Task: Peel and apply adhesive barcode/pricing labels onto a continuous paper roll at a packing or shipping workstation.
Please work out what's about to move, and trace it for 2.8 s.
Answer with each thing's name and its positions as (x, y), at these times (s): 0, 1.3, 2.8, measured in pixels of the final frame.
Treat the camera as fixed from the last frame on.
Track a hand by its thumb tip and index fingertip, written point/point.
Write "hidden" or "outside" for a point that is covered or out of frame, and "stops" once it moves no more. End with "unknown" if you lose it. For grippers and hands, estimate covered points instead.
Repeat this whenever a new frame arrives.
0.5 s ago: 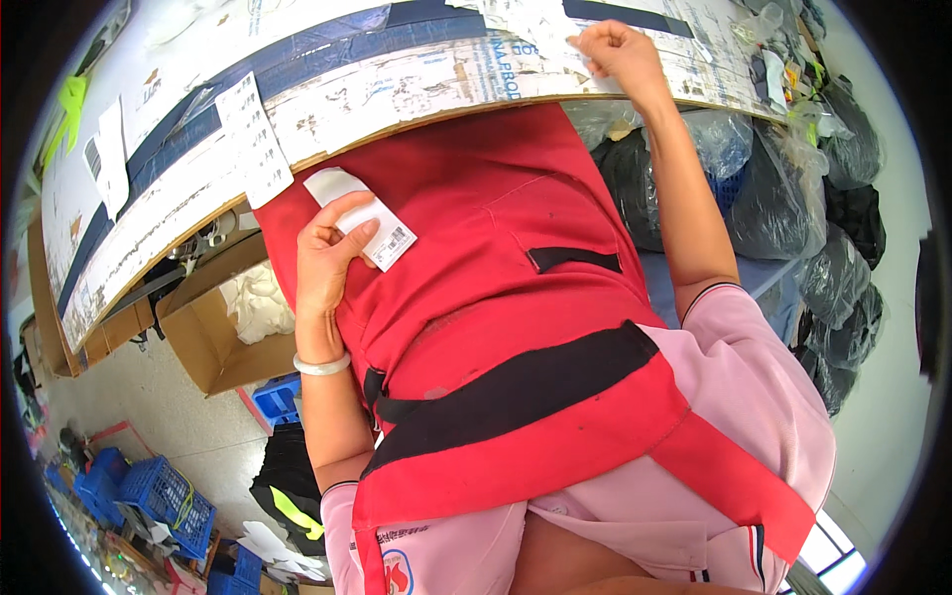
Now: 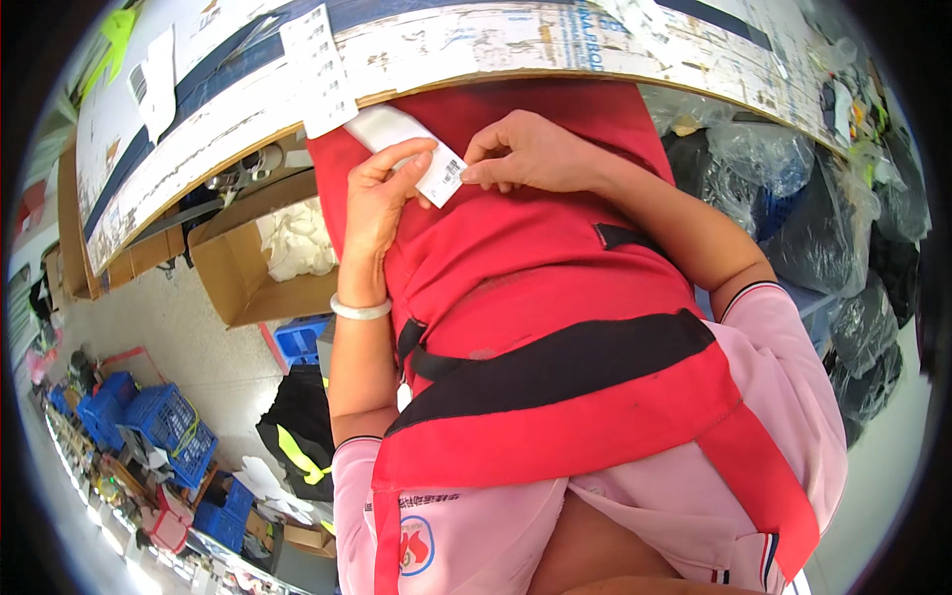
small white barcode label: (443, 176) (422, 69) (423, 79)
left hand: (428, 163)/(433, 148) (401, 142)/(437, 161) (402, 143)/(434, 155)
right hand: (470, 177)/(474, 180) (446, 51)/(451, 61) (445, 61)/(448, 67)

